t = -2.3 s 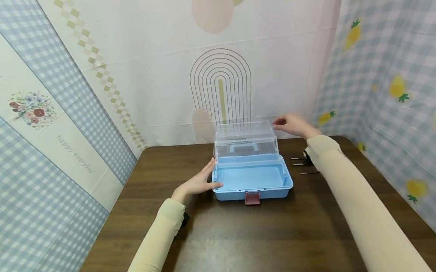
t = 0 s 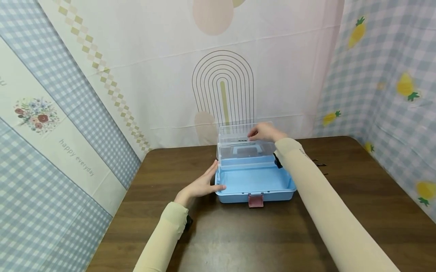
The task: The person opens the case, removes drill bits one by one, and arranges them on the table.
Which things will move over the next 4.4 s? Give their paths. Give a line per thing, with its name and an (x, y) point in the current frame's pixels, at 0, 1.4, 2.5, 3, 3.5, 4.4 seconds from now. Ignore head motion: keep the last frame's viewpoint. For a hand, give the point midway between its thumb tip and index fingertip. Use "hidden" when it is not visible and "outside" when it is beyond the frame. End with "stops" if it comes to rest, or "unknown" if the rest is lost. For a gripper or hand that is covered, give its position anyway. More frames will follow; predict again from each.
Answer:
long thin silver drill bit: hidden (236, 142) (238, 141) (242, 141) (247, 135) (274, 127)
right hand: (250, 139) (249, 140) (251, 139) (255, 137) (261, 132) (290, 124)

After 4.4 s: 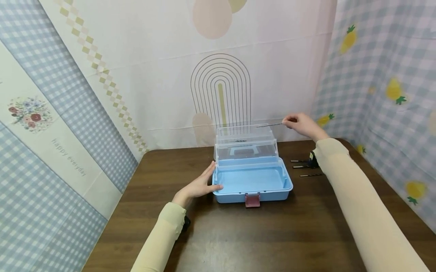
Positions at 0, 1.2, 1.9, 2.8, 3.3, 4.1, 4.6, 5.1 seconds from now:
long thin silver drill bit: (270, 125) (301, 136) (304, 153) (306, 169) (307, 176) (310, 178) stops
right hand: (284, 123) (316, 134) (318, 151) (319, 167) (320, 173) (322, 176) stops

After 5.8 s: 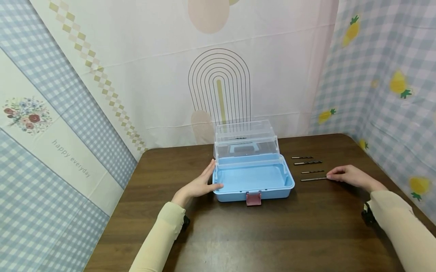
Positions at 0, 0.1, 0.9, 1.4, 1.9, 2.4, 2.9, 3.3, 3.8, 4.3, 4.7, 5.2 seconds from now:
right hand: (328, 176) (328, 176) (328, 176) (328, 175) (328, 171) (327, 155) (320, 140) (302, 132) (281, 125) (267, 126) (266, 126) (262, 129)

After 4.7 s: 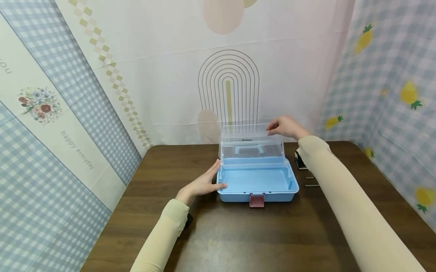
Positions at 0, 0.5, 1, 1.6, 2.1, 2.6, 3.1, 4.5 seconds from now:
right hand: (268, 132) (263, 134) (262, 140) (257, 140) (256, 140) (261, 143) stops

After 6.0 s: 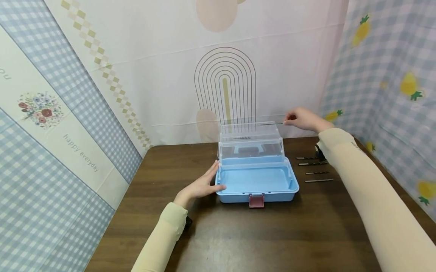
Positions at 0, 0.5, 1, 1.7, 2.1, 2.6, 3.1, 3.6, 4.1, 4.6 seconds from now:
long silver drill bit: (272, 124) (286, 122) (296, 123) (306, 131) (308, 136) (312, 141) (315, 156) (317, 171) (318, 179) (318, 185)
right hand: (286, 124) (300, 121) (309, 123) (320, 130) (324, 135) (328, 140) (331, 156) (332, 171) (333, 179) (332, 184)

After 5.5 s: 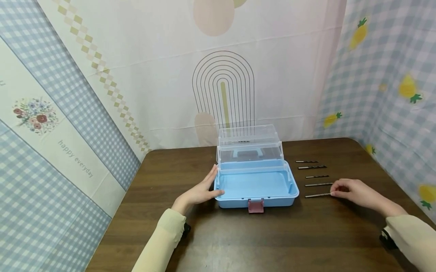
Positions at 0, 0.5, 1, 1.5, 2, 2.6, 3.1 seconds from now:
right hand: (332, 193) (330, 194) (330, 195) (330, 196) (330, 196) (332, 191) (333, 170)

